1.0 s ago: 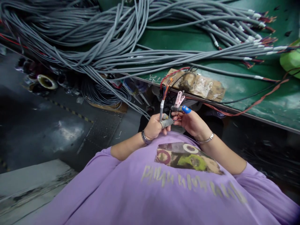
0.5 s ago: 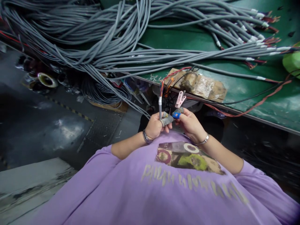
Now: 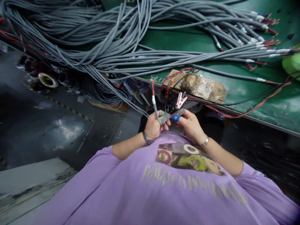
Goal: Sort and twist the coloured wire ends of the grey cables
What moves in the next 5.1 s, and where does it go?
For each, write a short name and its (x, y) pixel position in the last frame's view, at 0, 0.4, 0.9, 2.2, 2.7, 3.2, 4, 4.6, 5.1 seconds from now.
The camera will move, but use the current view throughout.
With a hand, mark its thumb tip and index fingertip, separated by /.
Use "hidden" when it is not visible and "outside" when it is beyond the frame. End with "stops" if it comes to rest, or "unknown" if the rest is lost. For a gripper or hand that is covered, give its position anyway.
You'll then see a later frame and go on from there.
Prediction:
grey cables with coloured wire ends: (156, 112) (154, 112) (161, 114) (156, 110) (158, 111) (161, 106) stops
left hand: (170, 115)/(167, 119) (169, 114)/(165, 119) (174, 118)/(168, 123) (172, 115)/(167, 119) (173, 119)/(168, 122) (174, 116)/(170, 117) (177, 115)/(173, 117) stops
right hand: (171, 118)/(174, 117) (176, 117)/(175, 116) (171, 115)/(175, 117) (176, 116)/(179, 117) (184, 109)/(185, 111) (189, 94)/(179, 104) (193, 88)/(177, 99) (184, 92)/(180, 102) (189, 91)/(179, 101)

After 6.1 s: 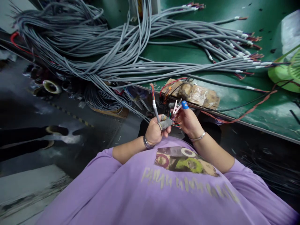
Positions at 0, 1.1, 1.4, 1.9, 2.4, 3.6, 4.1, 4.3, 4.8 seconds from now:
grey cables with coloured wire ends: (157, 114) (155, 114) (156, 112) (154, 114) (153, 113) (153, 116) (166, 119) (156, 114) (160, 116)
left hand: (172, 120)/(167, 124) (171, 120)/(167, 124) (171, 118)/(167, 121) (170, 120)/(165, 123) (171, 117)/(167, 120) (169, 121)/(165, 124) (177, 128)/(171, 132) (172, 120)/(168, 123) (174, 125)/(171, 130)
right hand: (183, 99)/(175, 108) (185, 99)/(176, 107) (183, 98)/(176, 106) (187, 99)/(176, 107) (183, 98)/(176, 106) (185, 107)/(174, 116) (173, 120)/(173, 123) (176, 120)/(174, 119) (173, 118)/(175, 120)

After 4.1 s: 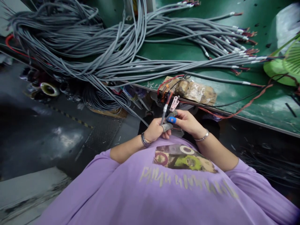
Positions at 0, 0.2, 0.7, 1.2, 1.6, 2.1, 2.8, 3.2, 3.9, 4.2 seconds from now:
grey cables with coloured wire ends: (164, 116) (154, 112) (158, 114) (154, 113) (150, 113) (151, 113) (156, 114) (152, 113) (159, 115) (160, 117)
left hand: (175, 125)/(170, 129) (170, 117)/(167, 121) (172, 122)/(169, 127) (168, 119)/(166, 123) (164, 115)/(163, 120) (165, 115)/(163, 120) (169, 119)/(166, 125) (167, 117)/(165, 121) (171, 121)/(167, 127) (172, 123)/(167, 129)
right hand: (170, 117)/(171, 120) (173, 117)/(172, 116) (170, 115)/(173, 117) (167, 118)/(170, 118) (168, 121)/(171, 121) (177, 108)/(174, 110) (169, 120)/(170, 118) (169, 118)/(173, 120) (176, 116)/(174, 117) (178, 109)/(182, 112)

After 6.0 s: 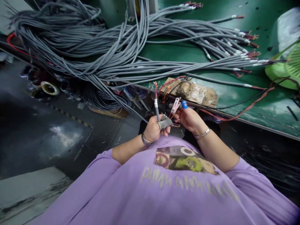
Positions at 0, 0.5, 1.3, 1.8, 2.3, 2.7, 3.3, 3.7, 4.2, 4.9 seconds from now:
grey cables with coloured wire ends: (157, 112) (160, 110) (155, 111) (158, 110) (151, 113) (160, 115) (167, 115) (157, 118) (158, 115) (156, 114)
right hand: (181, 102)/(176, 110) (184, 94)/(174, 106) (183, 98)/(175, 106) (183, 93)/(174, 104) (190, 97)/(175, 108) (184, 97)/(174, 105) (181, 94)/(174, 103) (176, 114)/(172, 117) (170, 116)/(171, 118) (173, 114)/(174, 116)

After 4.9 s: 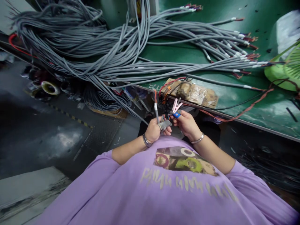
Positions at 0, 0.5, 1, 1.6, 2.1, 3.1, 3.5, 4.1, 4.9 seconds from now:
left hand: (171, 121)/(168, 125) (171, 120)/(169, 124) (168, 116)/(166, 123) (169, 118)/(166, 124) (167, 117)/(165, 122) (173, 115)/(170, 120) (172, 119)/(168, 124) (171, 114)/(168, 119) (170, 121)/(167, 127)
right hand: (173, 114)/(174, 116) (170, 117)/(172, 118) (170, 117)/(174, 120) (168, 116)/(171, 118) (170, 113)/(176, 117) (183, 95)/(175, 103) (189, 95)/(175, 106) (184, 96)/(172, 106) (174, 118)/(173, 121)

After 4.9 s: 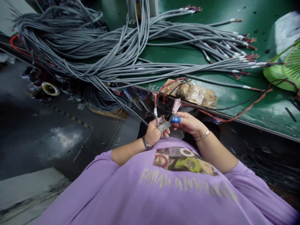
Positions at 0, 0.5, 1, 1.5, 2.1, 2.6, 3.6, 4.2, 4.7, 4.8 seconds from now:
grey cables with coloured wire ends: (157, 119) (155, 114) (155, 116) (154, 110) (153, 112) (154, 111) (153, 115) (178, 131) (176, 132) (175, 132)
left hand: (170, 122)/(167, 128) (171, 119)/(167, 124) (169, 119)/(167, 124) (171, 116)/(169, 121) (170, 119)/(167, 123) (169, 114)/(167, 119) (168, 119)/(166, 123) (176, 134)/(180, 132) (182, 136)/(177, 136) (180, 133)/(175, 134)
right hand: (174, 118)/(173, 121) (176, 117)/(174, 119) (171, 117)/(174, 119) (182, 97)/(173, 108) (188, 96)/(174, 108) (182, 101)/(180, 109) (187, 98)/(176, 106) (186, 135)/(186, 130) (184, 128)/(183, 128) (183, 127)/(183, 126)

